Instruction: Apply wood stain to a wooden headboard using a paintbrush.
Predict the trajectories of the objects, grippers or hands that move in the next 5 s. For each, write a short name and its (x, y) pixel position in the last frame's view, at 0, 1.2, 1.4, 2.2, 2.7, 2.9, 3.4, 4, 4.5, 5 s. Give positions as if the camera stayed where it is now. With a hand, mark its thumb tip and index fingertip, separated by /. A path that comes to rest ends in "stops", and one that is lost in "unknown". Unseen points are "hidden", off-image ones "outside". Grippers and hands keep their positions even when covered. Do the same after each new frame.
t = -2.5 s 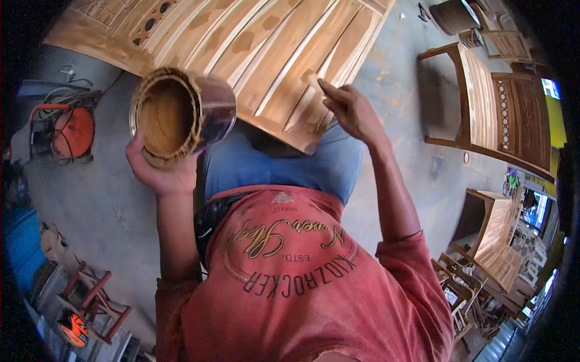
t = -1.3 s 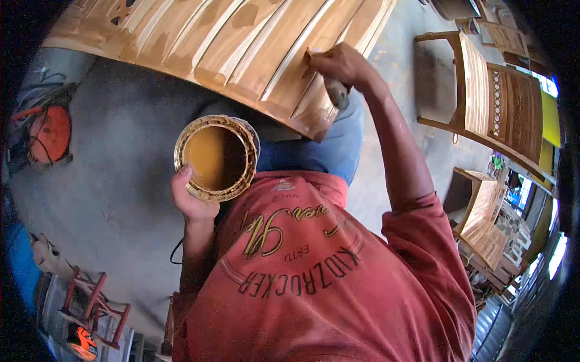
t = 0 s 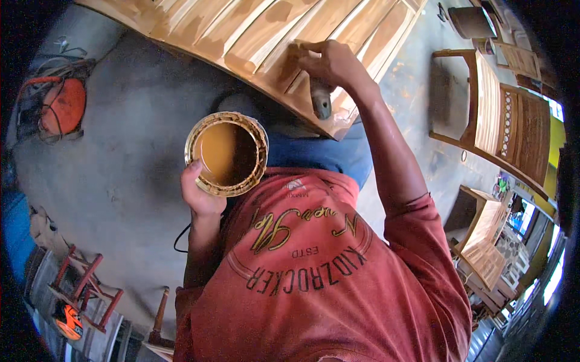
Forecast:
open can of wood stain: hidden (198, 80) (203, 128) (223, 138) (216, 142) (213, 143) (216, 138) (218, 135) (220, 138) (223, 141)
flat stain applicator with dark handle: (314, 80) (363, 46) (352, 27) (352, 30) (372, 18) (365, 7) (360, 11) (364, 11) (357, 23) (344, 25)
right hand: (303, 63)/(308, 64) (363, 56)/(359, 40) (355, 35)/(350, 23) (337, 15)/(347, 27) (369, 20)/(365, 13) (371, 11)/(361, 1) (373, 14)/(358, 6) outside/(363, 9) (362, 31)/(349, 18) (350, 32)/(336, 21)

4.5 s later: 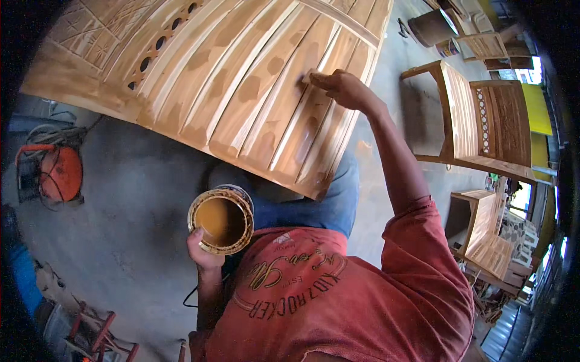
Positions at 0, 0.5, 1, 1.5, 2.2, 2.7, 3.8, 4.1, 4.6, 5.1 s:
open can of wood stain: (218, 218) (220, 220) (225, 216) (219, 220) (219, 216) (245, 201) (243, 198) (249, 203) (256, 200) (251, 192)
flat stain applicator with dark handle: (321, 82) (310, 86) (301, 138) (316, 87) (354, 198) (361, 142) (353, 183) (366, 145) (337, 74) (343, 84)
right hand: (327, 90)/(314, 79) (317, 92)/(302, 83) (287, 123)/(291, 117) (301, 75)/(307, 82) (351, 185)/(341, 175) (365, 154)/(361, 138) (343, 173)/(340, 167) (361, 138)/(354, 124) (346, 81)/(337, 73) (337, 74)/(339, 74)

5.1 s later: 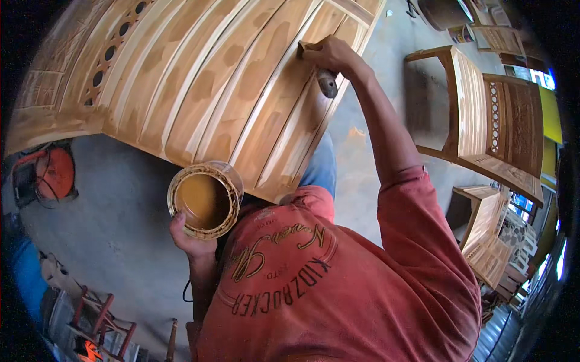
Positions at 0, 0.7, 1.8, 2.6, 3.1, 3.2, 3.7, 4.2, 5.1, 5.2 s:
open can of wood stain: (205, 199) (207, 201) (205, 185) (206, 182) (203, 184) (203, 185) (199, 181) (205, 138) (213, 127) (201, 125)
flat stain applicator with dark handle: (320, 69) (352, 57) (350, 36) (323, 13) (311, 15) (304, 6) (302, 1) (259, 50) (267, 121) (279, 125)
left hand: (176, 216)/(185, 188) (179, 220)/(185, 192) (175, 202)/(185, 174) (177, 198)/(187, 173) unknown
right hand: (311, 57)/(315, 57) (343, 48)/(340, 35) (331, 24)/(325, 21) (303, 6)/(316, 15) (299, 11)/(297, 6) (298, 7)/outside outside (263, 49)/(247, 43) (280, 121)/(271, 131) (283, 118)/(270, 125)

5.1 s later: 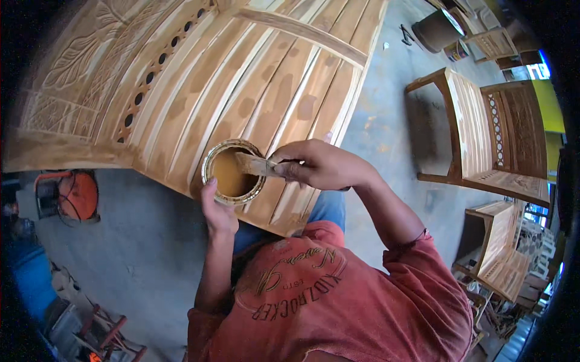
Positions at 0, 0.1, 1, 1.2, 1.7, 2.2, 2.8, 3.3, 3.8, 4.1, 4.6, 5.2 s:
open can of wood stain: (234, 172) (224, 170) (213, 212) (223, 213) (222, 213) (222, 211) (221, 213) (222, 214) (224, 213) (234, 193) (247, 160) (218, 167)
flat stain applicator with dark handle: (276, 169) (287, 172) (321, 142) (360, 95) (357, 78) (363, 92) (359, 76) (343, 70) (344, 61) (317, 63) (283, 129) (352, 90)
left hand: (209, 182)/(217, 166) (200, 180)/(210, 159) (185, 222)/(192, 202) (192, 223)/(199, 202) (194, 223)/(201, 202) (193, 220)/(200, 199) (191, 224)/(199, 204) (194, 225)/(204, 204) (196, 222)/(204, 203) (208, 203)/(215, 188) (229, 166)/(232, 154) (188, 178)/(198, 156)
right hand: (287, 169)/(280, 177) (289, 167)/(280, 172) (324, 139)/(312, 138) (361, 104)/(356, 90) (364, 81)/(356, 73) (353, 79)/(355, 80) (354, 71)/(355, 75) (349, 76)/(344, 71) (349, 63)/(346, 59) (325, 72)/(311, 62) (262, 151)/(258, 148) (350, 87)/(342, 83)

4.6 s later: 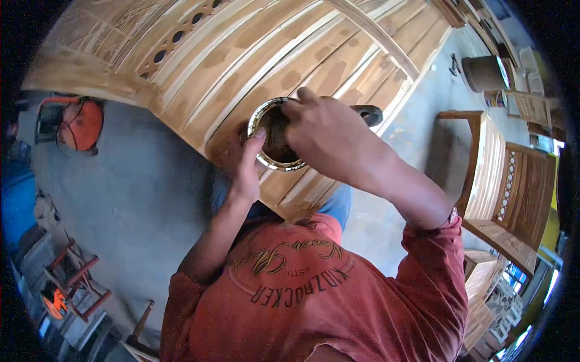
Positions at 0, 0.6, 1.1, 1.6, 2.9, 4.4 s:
open can of wood stain: (276, 134) (243, 132) (225, 169) (230, 166) (220, 182) (228, 178)
flat stain applicator with dark handle: (331, 116) (398, 98) (392, 64) (391, 69) (390, 67) (387, 81)
left hand: (256, 135)/(261, 123) (207, 137)/(224, 115) (192, 175)/(203, 155) (196, 172)/(211, 152) (188, 186)/(198, 168) (197, 185)/(211, 163)
right hand: (303, 131)/(298, 126) (397, 95)/(390, 88) (396, 68)/(390, 63) (385, 63)/(387, 69) (385, 58)/(390, 65) (383, 69)/(386, 74)

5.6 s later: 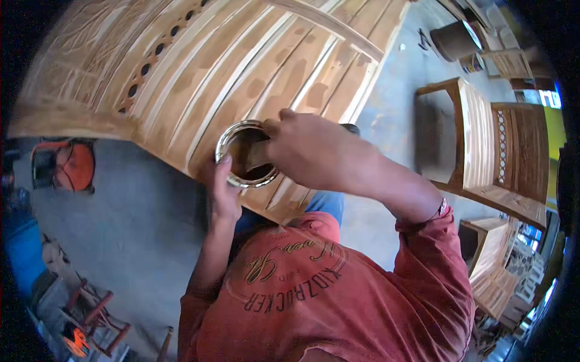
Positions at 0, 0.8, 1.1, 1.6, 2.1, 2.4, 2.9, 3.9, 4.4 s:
open can of wood stain: (247, 154) (210, 178) (216, 177) (219, 177) (211, 186) (211, 185) (214, 184) (214, 190) (205, 191)
flat stain applicator with dark handle: (295, 145) (358, 50) (371, 57) (350, 75) (369, 79) (358, 62) (382, 73) (360, 86) (364, 112)
left hand: (223, 159)/(230, 146) (181, 187)/(190, 168) (184, 185)/(194, 167) (187, 187)/(200, 165) (181, 197)/(193, 174) (181, 195)/(192, 175) (183, 191)/(193, 171) (184, 201)/(195, 179) (176, 202)/(186, 183)
right hand: (283, 149)/(275, 143) (363, 56)/(354, 48) (375, 59)/(365, 53) (340, 64)/(348, 72) (363, 73)/(357, 63) (359, 64)/(348, 53) (372, 68)/(365, 59) (352, 76)/(353, 78) (365, 103)/(355, 91)

